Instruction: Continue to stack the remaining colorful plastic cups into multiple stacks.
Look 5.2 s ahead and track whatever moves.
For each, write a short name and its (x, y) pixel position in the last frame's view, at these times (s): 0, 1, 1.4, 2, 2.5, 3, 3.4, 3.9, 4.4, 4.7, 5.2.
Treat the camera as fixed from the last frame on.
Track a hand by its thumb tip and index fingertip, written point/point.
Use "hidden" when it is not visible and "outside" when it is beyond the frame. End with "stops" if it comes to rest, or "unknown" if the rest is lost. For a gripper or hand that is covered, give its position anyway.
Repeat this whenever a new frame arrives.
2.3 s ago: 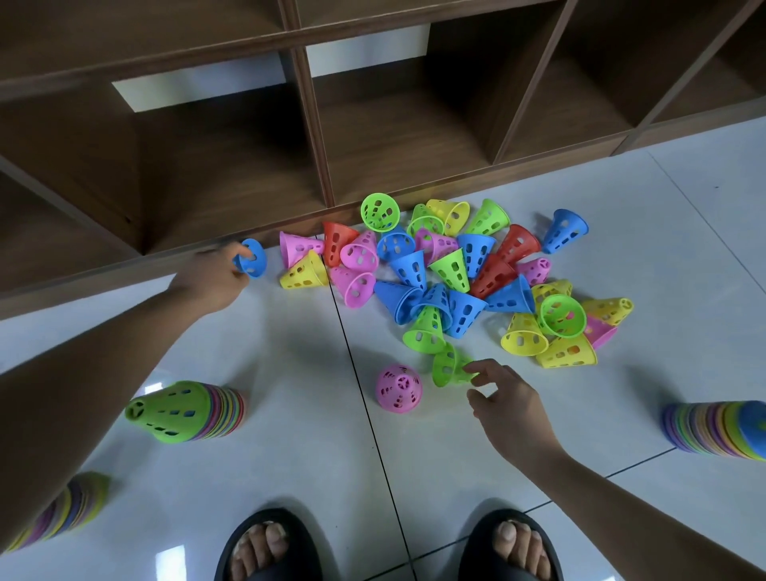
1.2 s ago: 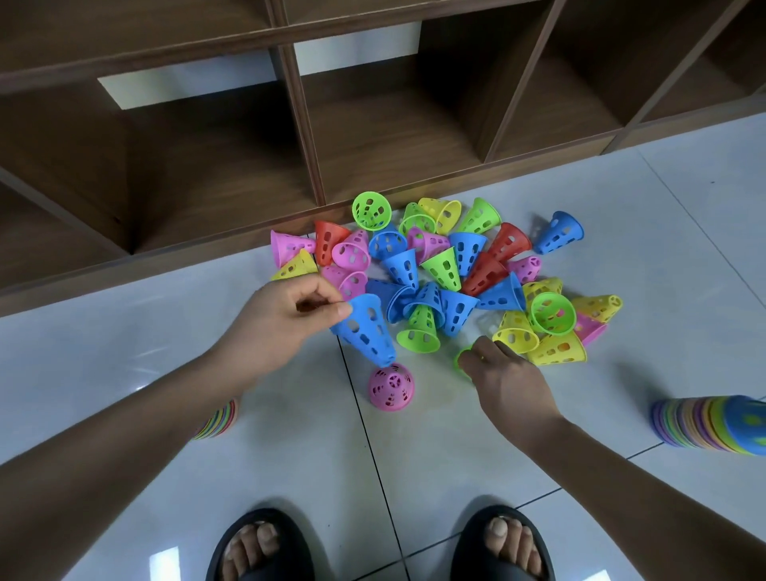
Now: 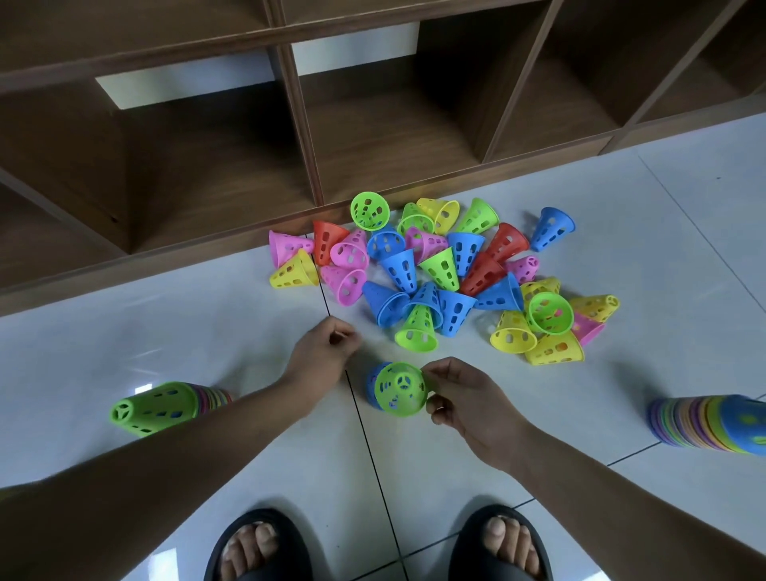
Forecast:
pink plastic cup: (343, 284) (347, 297) (388, 318) (387, 381) hidden hidden hidden hidden hidden hidden hidden
blue plastic cup: (500, 295) (498, 291) (491, 315) (467, 366) (392, 387) (387, 390) (387, 390) (387, 390) (387, 390) hidden hidden
yellow plastic cup: (296, 271) (296, 271) (296, 271) (296, 271) (296, 271) (306, 275) (298, 282) (336, 299) (394, 371) (380, 387) hidden
green plastic cup: (416, 331) (416, 331) (416, 331) (416, 331) (416, 331) (416, 331) (419, 335) (434, 336) (446, 345) (410, 376) (387, 387)
left hand: (360, 337)/(357, 337) (344, 305)/(346, 293) (360, 313)/(360, 288) (366, 358)/(382, 359) (345, 333)/(349, 323) (294, 289)/(308, 266) (273, 287)/(290, 281) (315, 282)/(315, 283) (365, 353)/(371, 362) (363, 371)/(362, 379) (304, 283)/(303, 275)
right hand: (426, 378)/(420, 381) (508, 314)/(509, 299) (501, 323)/(509, 320) (475, 375)/(477, 384) (422, 381)/(419, 397) (436, 359)/(434, 341) (442, 356)/(436, 337) (464, 352)/(466, 350) (464, 369)/(461, 364) (443, 380)/(436, 371) (484, 362)/(478, 344)

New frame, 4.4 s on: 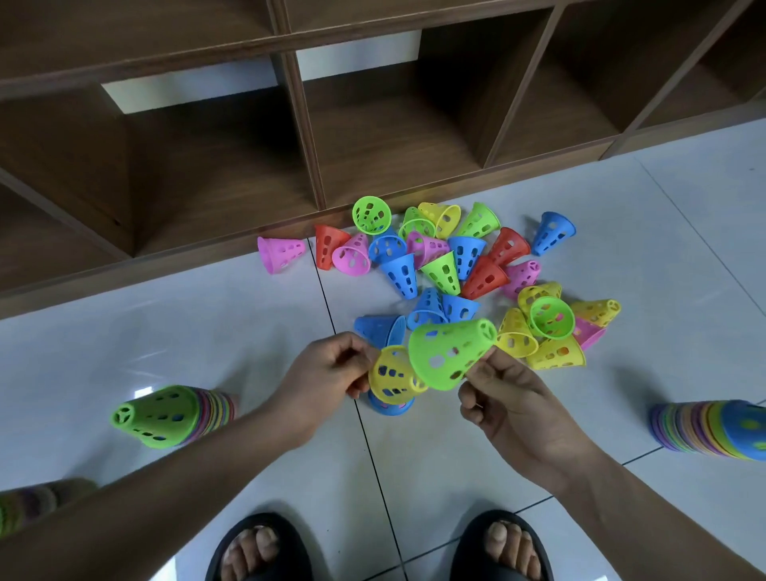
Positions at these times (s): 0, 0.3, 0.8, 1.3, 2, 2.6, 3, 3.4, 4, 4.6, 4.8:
yellow plastic cup: (396, 375) (382, 391) hidden hidden hidden hidden hidden hidden hidden hidden hidden
green plastic cup: (449, 351) (412, 381) (389, 392) (389, 392) (389, 392) (389, 392) hidden hidden hidden hidden hidden
pink plastic cup: (280, 253) (280, 253) (280, 253) (280, 249) (385, 325) (393, 379) hidden hidden hidden hidden hidden
yellow plastic cup: (516, 334) (516, 334) (516, 334) (511, 334) (460, 326) (415, 391) (392, 390) stops
blue plastic cup: (381, 331) (381, 331) (381, 331) (381, 331) (381, 331) (381, 331) (381, 331) (394, 333) (411, 333) (413, 327) (411, 326)
green plastic cup: (551, 317) (551, 317) (551, 317) (551, 317) (551, 317) (551, 317) (551, 317) (552, 314) (532, 327) (481, 347) (477, 346)
left hand: (367, 357)/(372, 366) (364, 375)/(363, 383) (306, 287)/(305, 279) (286, 269)/(280, 247) (348, 320)/(357, 300) (376, 359)/(390, 357) (371, 375)/(380, 372) (382, 347)/(392, 332) (378, 331)/(389, 324) (388, 334)/(397, 311) (399, 327)/(407, 312)
right hand: (466, 373)/(463, 368) (444, 384)/(437, 375) (485, 367)/(479, 348) (518, 353)/(517, 328) (490, 347)/(486, 338) (449, 392)/(441, 384) (460, 395)/(450, 386) (525, 344)/(531, 321) (528, 359)/(526, 335) (493, 361)/(497, 355) (489, 360)/(493, 355)

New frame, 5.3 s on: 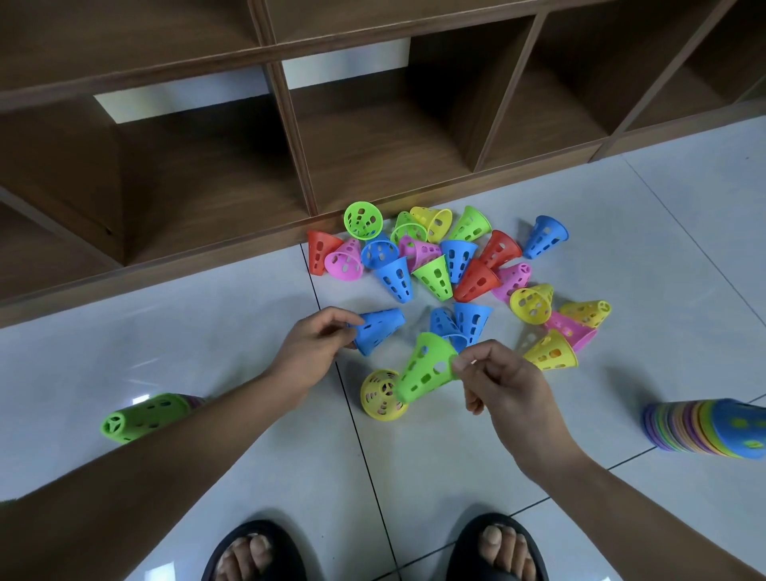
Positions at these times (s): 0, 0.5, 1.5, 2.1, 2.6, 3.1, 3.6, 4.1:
blue plastic cup: (377, 328) (366, 334) (383, 393) (383, 393) (383, 393) (383, 393) hidden hidden
green plastic cup: (427, 367) (386, 392) hidden hidden hidden hidden hidden hidden
yellow plastic cup: (552, 351) (552, 351) (557, 356) (534, 372) (482, 370) (403, 391) (384, 410) hidden
pink plastic cup: (343, 261) (343, 261) (343, 261) (346, 260) (345, 285) (356, 321) (385, 373) (369, 390)
left hand: (352, 333)/(360, 324) (337, 331)/(356, 320) (345, 328)/(353, 319) (345, 277)/(344, 242) (329, 280)/(329, 277) (328, 311)/(338, 304) (358, 356)/(381, 349) (349, 325)/(356, 318)
right hand: (456, 366)/(458, 372) (417, 391)/(413, 404) (558, 373)/(563, 343) (555, 370)/(551, 363) (508, 365)/(506, 365) (434, 378)/(428, 381) (442, 377)/(436, 358) (458, 361)/(448, 342)

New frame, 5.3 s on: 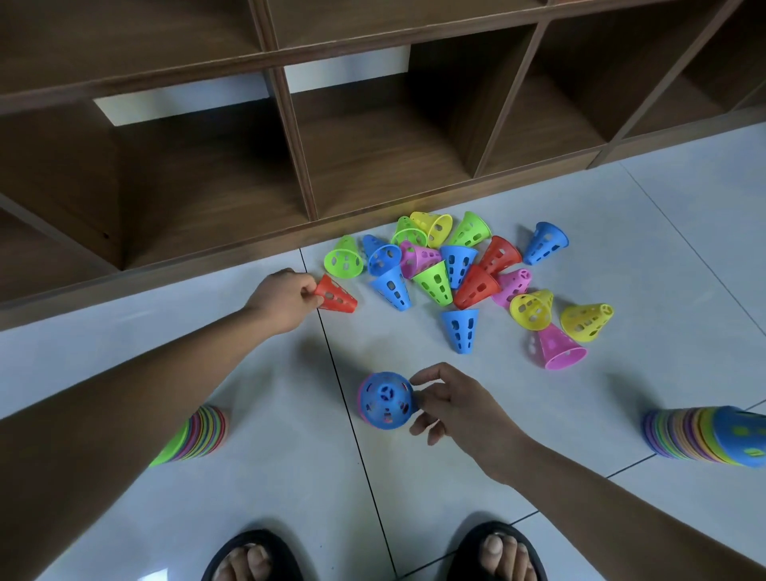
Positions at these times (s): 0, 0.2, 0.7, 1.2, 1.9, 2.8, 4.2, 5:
red plastic cup: (335, 296) (341, 299) (382, 369) (382, 387) (395, 416) hidden hidden hidden
blue plastic cup: (461, 329) (461, 329) (459, 330) (446, 340) (401, 388) (423, 371) hidden hidden
green plastic cup: (343, 259) (343, 259) (343, 259) (343, 259) (343, 259) (359, 254) (441, 328) (436, 359)
pink plastic cup: (559, 347) (559, 347) (559, 347) (559, 347) (559, 347) (580, 346) (464, 355) hidden
left hand: (320, 298)/(310, 301) (327, 296)/(317, 308) (367, 336)/(361, 370) (369, 353)/(376, 375) (381, 375)/(378, 386) (370, 266)/(362, 244) (412, 312)/(421, 310) (394, 309)/(399, 308)
right hand: (421, 398)/(414, 388) (433, 389)/(427, 383) (478, 340)/(467, 307) (474, 341)/(469, 344) (432, 387)/(429, 394) (562, 375)/(557, 356) (465, 361)/(463, 370) (597, 321)/(596, 303)

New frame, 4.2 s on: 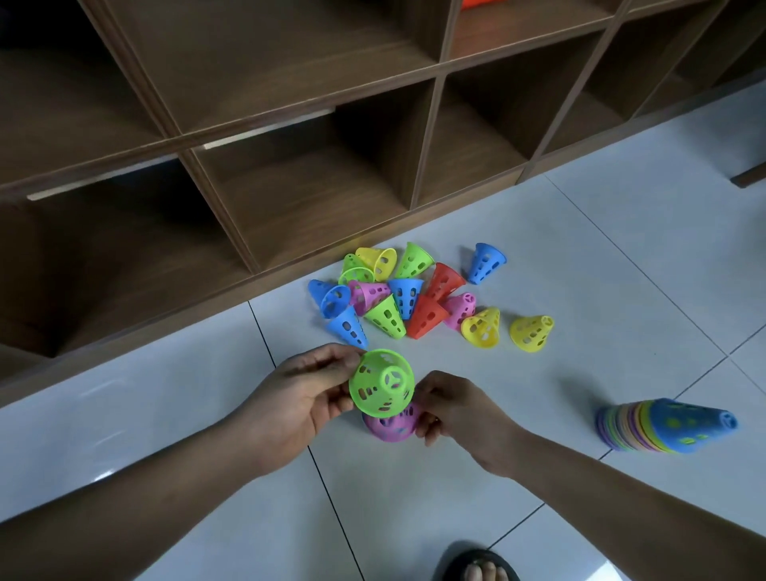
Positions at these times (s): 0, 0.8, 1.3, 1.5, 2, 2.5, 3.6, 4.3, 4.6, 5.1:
green plastic cup: (382, 382) (383, 410) (383, 410) (383, 410) (383, 410) hidden hidden hidden hidden hidden
yellow plastic cup: (531, 332) (525, 331) (510, 356) (488, 362) (396, 404) (386, 419) hidden hidden hidden hidden
blue plastic cup: (347, 328) (347, 328) (348, 329) (350, 336) (347, 348) (387, 379) (381, 411) hidden hidden hidden
yellow plastic cup: (481, 328) (481, 328) (481, 328) (481, 328) (481, 328) (476, 344) (428, 382) (382, 413) stops
blue plastic cup: (330, 298) (330, 298) (330, 298) (330, 298) (330, 298) (330, 298) (331, 299) (326, 316) (335, 337) (379, 380)
pink plastic cup: (460, 309) (460, 309) (460, 309) (460, 309) (460, 309) (460, 309) (460, 309) (460, 309) (459, 310) (464, 339)
left hand: (354, 367)/(363, 362) (344, 356)/(349, 354) (334, 349)/(344, 324) (335, 352)/(342, 332) (322, 340)/(329, 334) (358, 352)/(371, 339) (334, 321)/(333, 284) (308, 314)/(310, 308) (312, 329)/(314, 322) (358, 349)/(371, 347)
right hand: (418, 399)/(418, 408) (539, 334)/(536, 316) (519, 353)/(521, 341) (498, 361)/(499, 344) (411, 406)/(412, 377) (487, 368)/(468, 325) (422, 408)/(426, 350) (397, 398)/(400, 367) (467, 321)/(456, 291) (477, 335)/(473, 323)

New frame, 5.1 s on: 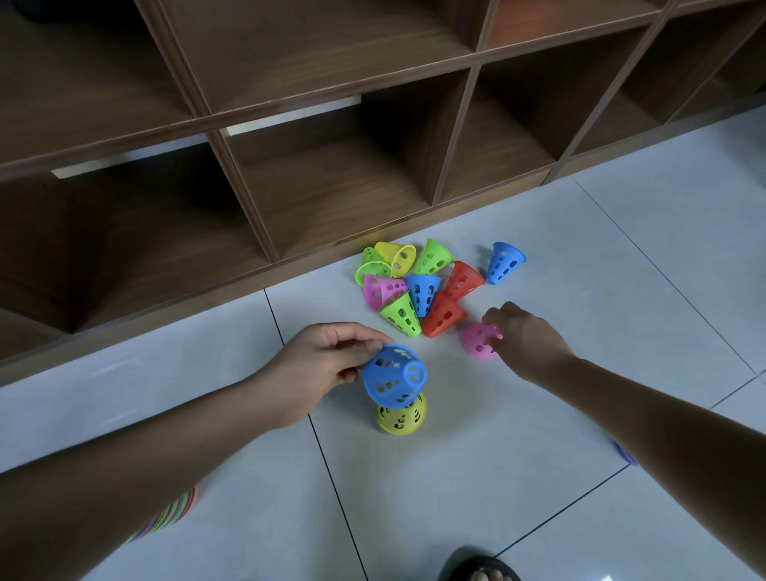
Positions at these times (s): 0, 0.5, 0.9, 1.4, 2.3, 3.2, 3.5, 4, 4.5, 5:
blue plastic cup: (394, 376) (397, 404) hidden hidden hidden hidden hidden hidden hidden hidden
pink plastic cup: (480, 340) (443, 355) (401, 406) (400, 406) (400, 406) hidden hidden hidden hidden hidden
pink plastic cup: (383, 290) (383, 290) (383, 290) (386, 288) (369, 311) (403, 388) (401, 407) stops
red plastic cup: (443, 315) (443, 315) (443, 315) (442, 316) (443, 323) (403, 423) hidden hidden hidden hidden
green plastic cup: (401, 314) (401, 314) (401, 314) (401, 314) (401, 314) (401, 314) (401, 314) (364, 388) (368, 346) (409, 372)
blue plastic cup: (504, 261) (504, 261) (504, 261) (504, 261) (504, 261) (504, 261) (504, 261) (504, 262) (488, 290) (458, 291)
left hand: (377, 343)/(389, 342) (380, 374)/(389, 374) (372, 379)/(383, 373) (382, 311)/(387, 300) (348, 307)/(350, 302) (386, 356)/(401, 356) (378, 374)/(388, 370) (351, 389)/(358, 382) (343, 337)/(347, 337) (370, 358)/(388, 348)
right hand: (495, 337)/(491, 325) (460, 345)/(470, 335) (422, 396)/(433, 375) (463, 334)/(452, 314) (472, 325)/(472, 313) (442, 378)/(434, 375) (490, 308)/(478, 301) (521, 272)/(509, 260) (512, 288)/(504, 292) (485, 304)/(471, 296)

